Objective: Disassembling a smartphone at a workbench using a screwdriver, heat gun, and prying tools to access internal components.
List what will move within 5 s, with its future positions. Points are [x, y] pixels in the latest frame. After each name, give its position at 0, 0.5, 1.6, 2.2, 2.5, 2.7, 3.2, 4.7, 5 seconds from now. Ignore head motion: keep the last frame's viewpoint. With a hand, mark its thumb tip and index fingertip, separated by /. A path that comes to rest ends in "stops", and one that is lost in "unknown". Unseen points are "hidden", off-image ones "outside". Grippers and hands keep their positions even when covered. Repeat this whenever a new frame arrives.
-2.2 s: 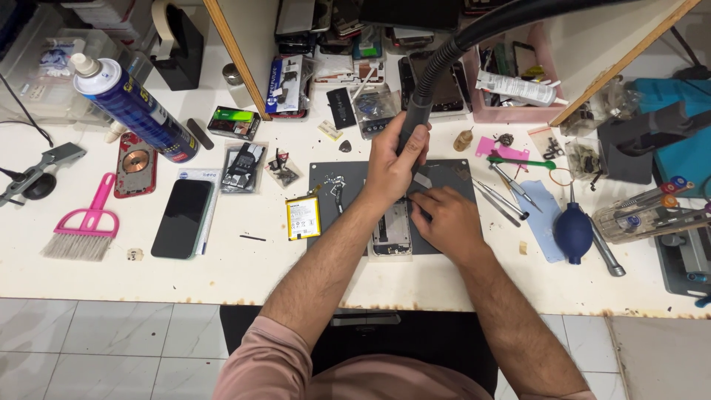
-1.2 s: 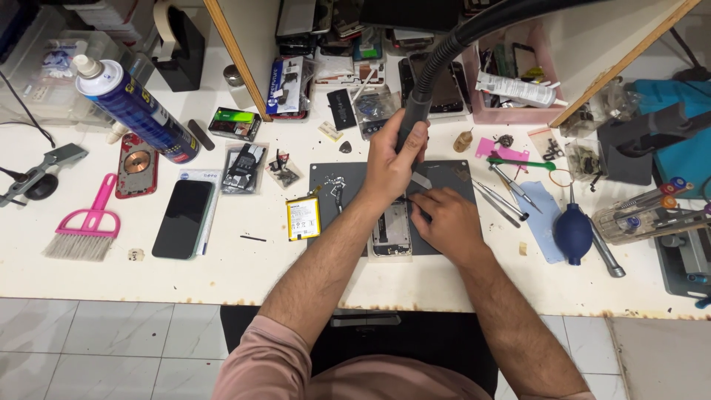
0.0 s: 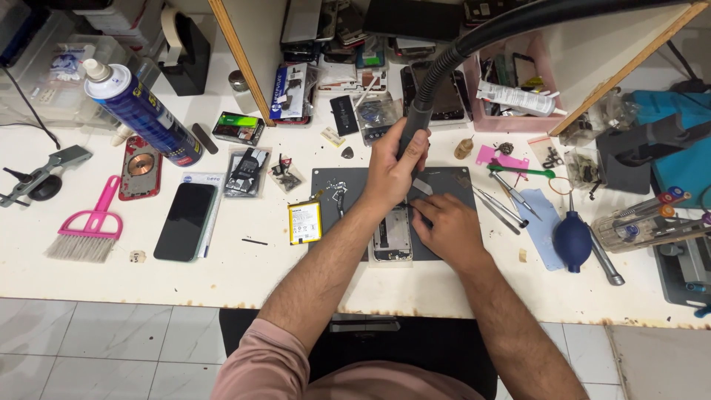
black heat gun with hose: [413, 133] [413, 136] [381, 115] [346, 64] [347, 65] [348, 64] [351, 68] [409, 126] [410, 129]
black tweezers: [423, 218] [424, 219] [433, 206] [432, 200] [432, 200] [432, 201] [430, 207] [423, 213] [423, 214]
left hand: [422, 130]/[431, 141] [423, 132]/[431, 143] [391, 120]/[402, 130] [354, 105]/[367, 110] [352, 106]/[363, 96] [353, 107]/[365, 102] [357, 105]/[369, 111] [420, 120]/[430, 130] [421, 123]/[429, 134]
right hand: [412, 210]/[413, 203] [413, 210]/[414, 204] [424, 200]/[428, 192] [427, 191]/[427, 185] [429, 192]/[428, 186] [427, 193]/[427, 188] [425, 198]/[424, 191] [412, 206]/[412, 201] [411, 205]/[411, 202]

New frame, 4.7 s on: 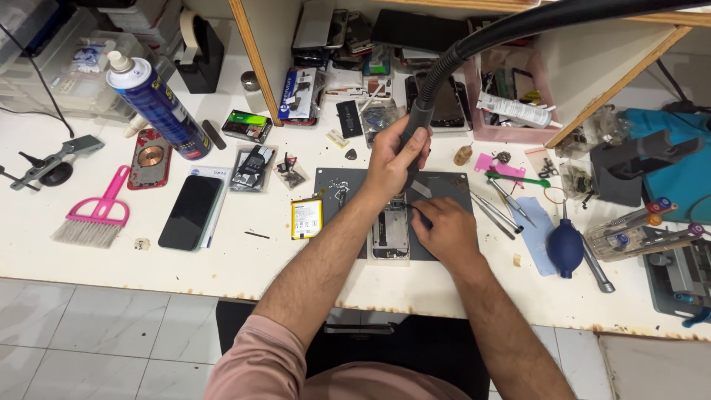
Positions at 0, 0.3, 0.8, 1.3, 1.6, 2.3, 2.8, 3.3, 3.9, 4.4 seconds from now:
black heat gun with hose: [416, 131] [417, 133] [423, 136] [565, 172] [645, 176] [708, 138] [684, 148] [672, 155] [600, 159] [600, 159]
black tweezers: [423, 218] [423, 219] [424, 217] [535, 201] hidden hidden hidden hidden [400, 232] [405, 214]
left hand: [425, 128]/[434, 138] [425, 131]/[433, 141] [428, 131]/[435, 142] [554, 182]/[550, 153] [582, 182]/[579, 128] [304, 267]/[304, 269] [292, 258]/[291, 259] [307, 259]/[305, 260] [314, 262]/[313, 261] [339, 255]/[343, 248]
right hand: [413, 211]/[413, 206] [412, 210]/[413, 207] [416, 208]/[419, 204] [496, 198]/[510, 196] [586, 169]/[591, 174] outside [705, 123]/outside [702, 148]/outside [378, 238]/[414, 225] [375, 230]/[414, 218]

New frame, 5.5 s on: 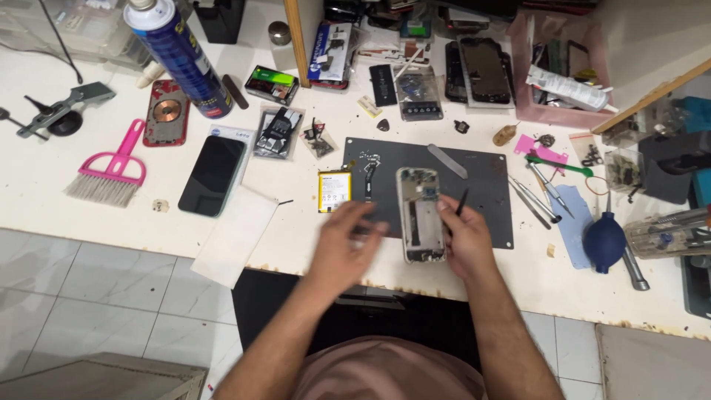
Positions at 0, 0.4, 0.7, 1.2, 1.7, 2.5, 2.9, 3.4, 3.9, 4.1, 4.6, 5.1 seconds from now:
opened smartphone with exposed circuit board: [421, 214] [434, 210] [440, 211] [443, 224] [450, 248] [451, 255] [449, 254] [446, 254] [440, 251] [437, 236] [440, 220] [434, 216]
black tweezers: [460, 206] [476, 205] [482, 208] [493, 222] [512, 251] [517, 261] [515, 260] [514, 259] [509, 257] [500, 238] [491, 212] [472, 200]
translucent white sheet: [235, 237] [244, 223] [234, 215] [403, 229] [419, 233] [422, 236] [420, 237] [415, 234] [409, 232] [410, 219] [420, 205] [415, 194]
left hand: [380, 224]/[373, 206] [255, 246]/[243, 235] [236, 225]/[234, 222] [390, 229]/[399, 212] [428, 254]/[442, 231] [431, 264]/[447, 239] [429, 263]/[446, 239] [415, 252]/[436, 235] [410, 248]/[424, 228] [401, 231]/[415, 217] [425, 210]/[428, 195] [414, 204]/[418, 196]
right hand: [439, 204]/[435, 198] [455, 202]/[451, 197] [463, 202]/[458, 198] [466, 218]/[463, 209] [472, 241]/[470, 225] [480, 255]/[478, 232] [478, 253]/[474, 230] [477, 251]/[474, 230] [471, 251]/[470, 230] [468, 236]/[469, 219] [459, 214]/[463, 201] [453, 208]/[455, 199]

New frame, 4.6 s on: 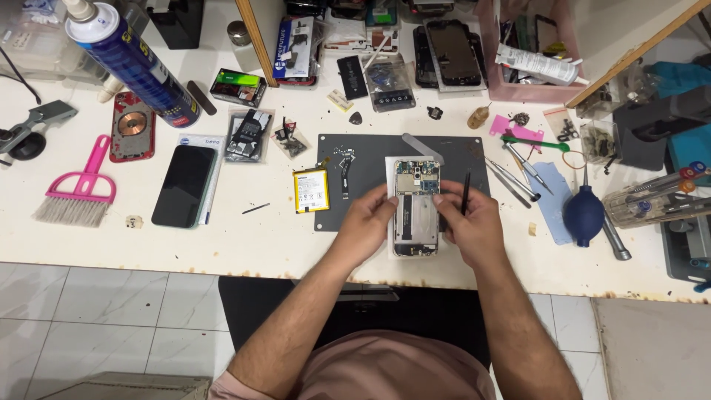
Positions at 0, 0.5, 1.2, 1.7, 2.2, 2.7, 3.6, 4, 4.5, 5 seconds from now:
black tweezers: [465, 194] [447, 182] [418, 178] [392, 180] [393, 179] [405, 172] [530, 157] [527, 163] stops
flat silver metal pry tool: [510, 188] [510, 188] [510, 188] [510, 188] [510, 188] [510, 188] [510, 188] [499, 163] [502, 165] [422, 182]
left hand: [397, 199]/[402, 184] [389, 195]/[394, 186] [408, 235]/[395, 204] [411, 247]/[396, 215] [413, 245]/[396, 214] [413, 245]/[397, 215] [415, 245]/[400, 219] stops
right hand: [435, 199]/[438, 186] [431, 194]/[433, 184] [415, 198]/[415, 188] [408, 194]/[405, 186] [405, 193]/[404, 187] [399, 193]/[406, 191] [516, 179]/[518, 171] [505, 188]/[501, 180] [519, 182]/[516, 173] [439, 192]/[432, 183]

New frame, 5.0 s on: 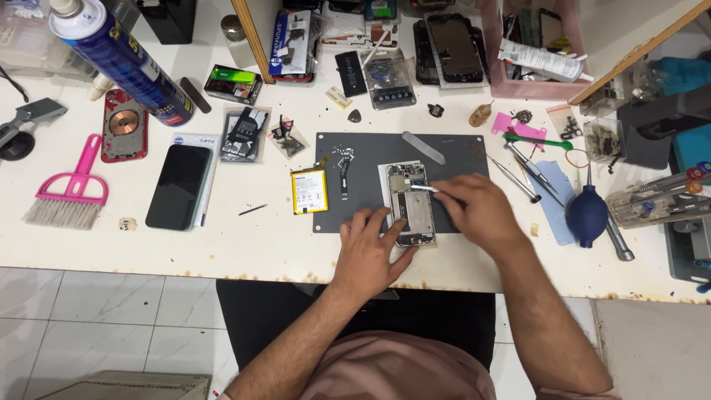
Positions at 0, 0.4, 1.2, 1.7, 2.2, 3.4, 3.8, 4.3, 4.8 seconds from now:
right hand: [441, 193]/[434, 184] [429, 193]/[425, 186] stops

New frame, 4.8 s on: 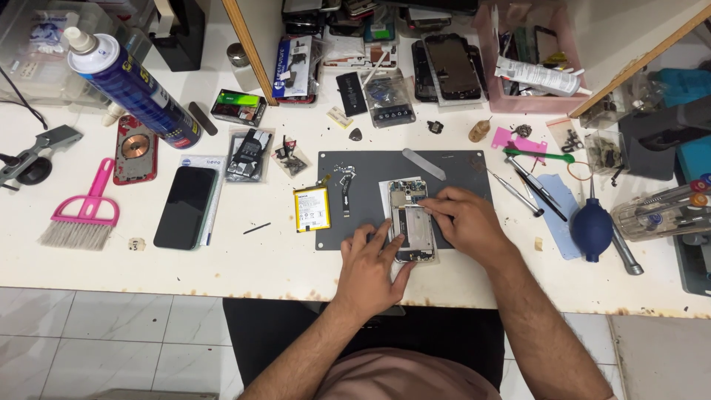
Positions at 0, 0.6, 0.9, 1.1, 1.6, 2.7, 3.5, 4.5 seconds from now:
opened smartphone with exposed circuit board: [412, 220] [412, 220] [412, 220] [412, 220] [408, 217] [498, 194] [502, 199] [409, 227]
translucent white sheet: [386, 212] [386, 212] [386, 212] [386, 212] [386, 212] [391, 228] [381, 235] [381, 235]
left hand: [412, 262]/[401, 236] [413, 263]/[401, 237] [413, 263]/[400, 237] [414, 263]/[401, 236] [401, 266]/[393, 256] [398, 266]/[394, 245] [399, 268]/[400, 243] [395, 230]/[399, 215]
right hand: [429, 210]/[420, 202] [424, 212]/[417, 205] [425, 211]/[419, 205] [427, 211]/[423, 201] [385, 220]/[429, 208] [534, 179]/[478, 178] [543, 185]/[464, 183] [398, 223]/[412, 205]

